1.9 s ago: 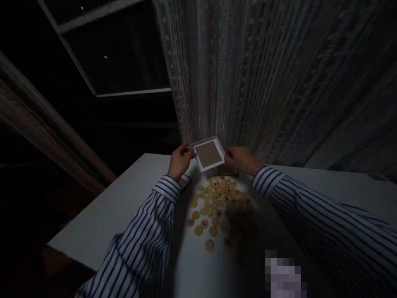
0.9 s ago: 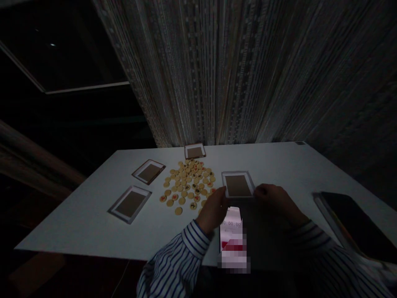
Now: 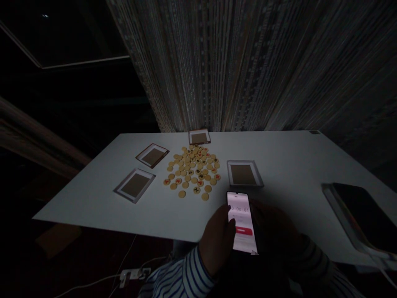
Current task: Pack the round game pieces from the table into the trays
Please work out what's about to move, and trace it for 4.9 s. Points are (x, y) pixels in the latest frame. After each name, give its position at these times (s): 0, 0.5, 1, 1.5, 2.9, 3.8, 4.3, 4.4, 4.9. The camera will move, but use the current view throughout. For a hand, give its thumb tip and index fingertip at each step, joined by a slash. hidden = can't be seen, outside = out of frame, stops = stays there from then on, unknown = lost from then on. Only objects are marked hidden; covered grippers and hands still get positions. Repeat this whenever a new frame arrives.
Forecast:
round wooden piece with red character: hidden hidden hidden (199, 177) (259, 178) hidden hidden hidden hidden
left hand: (233, 220)/(237, 205) (217, 212)/(220, 201) (193, 195)/(196, 189) (190, 192)/(194, 185) (231, 189)/(235, 184) (231, 187)/(233, 192) (231, 188)/(232, 192) (231, 188)/(233, 193) (204, 194)/(205, 190)
right hand: (249, 212)/(242, 200) (255, 202)/(247, 197) (209, 187)/(206, 186) (201, 182)/(203, 183) (259, 183)/(256, 181) (258, 183)/(255, 184) (259, 184)/(256, 185) (258, 184)/(255, 185) (252, 180)/(247, 179)

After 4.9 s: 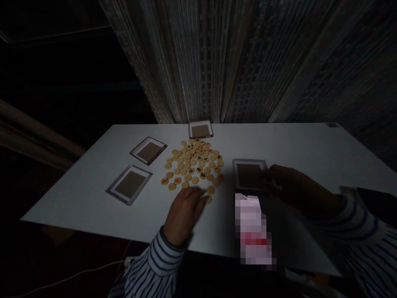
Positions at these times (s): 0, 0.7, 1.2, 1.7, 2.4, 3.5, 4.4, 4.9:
round wooden piece with red character: (164, 181) (164, 181) (164, 181) (164, 181) (164, 181) (164, 181) (163, 182) (213, 176)
left hand: (206, 199)/(207, 193) (204, 200)/(208, 198) (201, 200)/(205, 204) (196, 202)/(203, 208) (183, 200)/(182, 193) (166, 199)/(170, 195) (163, 185)/(164, 178) (213, 186)/(211, 175)
right hand: (262, 184)/(256, 181) (234, 195)/(227, 191) (220, 203)/(212, 196) unknown

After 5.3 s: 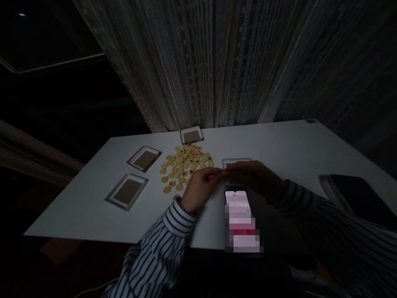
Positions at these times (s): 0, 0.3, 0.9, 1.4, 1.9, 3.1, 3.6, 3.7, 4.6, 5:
left hand: (224, 175)/(225, 172) (241, 172)/(241, 171) (246, 178)/(245, 181) (247, 181)/(245, 186) (245, 180)/(244, 187) (194, 207)/(195, 197) (192, 206)/(194, 195) (190, 203)/(192, 193) (179, 197)/(180, 190) (183, 198)/(182, 196)
right hand: (227, 175)/(224, 176) (249, 168)/(244, 166) (253, 178)/(249, 179) (254, 178)/(251, 182) (254, 179)/(253, 184) (217, 185)/(213, 185) (206, 185)/(206, 185) (205, 186)/(207, 186) (194, 182)/(195, 186) (201, 190)/(203, 189)

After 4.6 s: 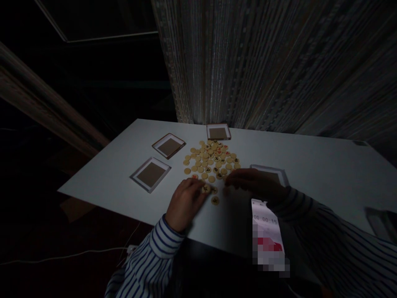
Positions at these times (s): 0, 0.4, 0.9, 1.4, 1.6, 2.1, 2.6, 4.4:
left hand: (207, 193)/(208, 186) (206, 194)/(205, 191) (212, 193)/(212, 183) (227, 191)/(228, 184) (228, 190)/(227, 184) (237, 185)/(235, 180) (274, 182)/(273, 182) (252, 170)/(248, 177)
right hand: (229, 182)/(227, 185) (228, 191)/(228, 190) (223, 186)/(224, 192) (226, 183)/(227, 190) (227, 184)/(227, 187) (242, 183)/(237, 186) (279, 179)/(272, 179) (291, 184)/(283, 180)

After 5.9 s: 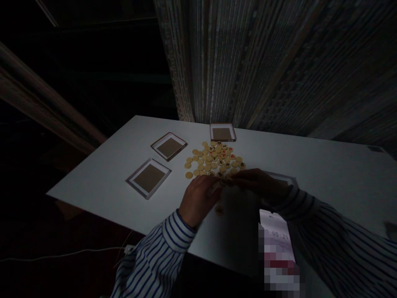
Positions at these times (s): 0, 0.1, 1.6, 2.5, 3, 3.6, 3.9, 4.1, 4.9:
round wooden piece with black character: hidden hidden hidden hidden hidden (230, 180) (231, 182) (219, 184) (186, 205)
left hand: (219, 189)/(220, 180) (226, 192)/(226, 181) (261, 203)/(263, 198) (237, 197)/(238, 191) (219, 188)/(221, 187) (219, 172)/(222, 170) (218, 174)/(222, 172) (210, 179)/(212, 173) (189, 207)/(190, 200)
right hand: (231, 182)/(228, 186) (230, 181)/(228, 186) (266, 197)/(263, 199) unknown

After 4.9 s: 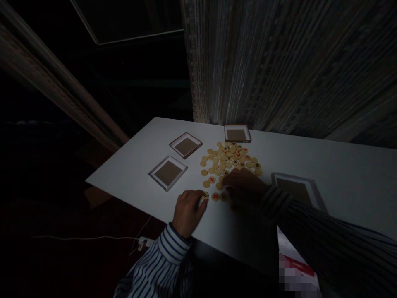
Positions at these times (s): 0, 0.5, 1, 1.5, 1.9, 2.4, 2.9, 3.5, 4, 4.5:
round wooden piece with black character: (220, 185) (218, 184) (216, 182) (196, 182) (195, 183) (196, 184) hidden hidden hidden hidden
left hand: (205, 201)/(205, 195) (205, 201)/(205, 194) (218, 191)/(216, 180) (198, 186)/(197, 180) (196, 186)/(197, 183) (197, 186)/(198, 179) (224, 185)/(224, 174) (229, 184)/(227, 186) (229, 184)/(226, 188) unknown
right hand: (229, 189)/(224, 187) (220, 190)/(218, 189) (219, 180)/(218, 182) (230, 177)/(228, 178) (225, 183)/(223, 181) (222, 182)/(221, 181) (227, 174)/(227, 176) (266, 169)/(264, 170) (265, 175)/(258, 173) (260, 173)/(257, 171)

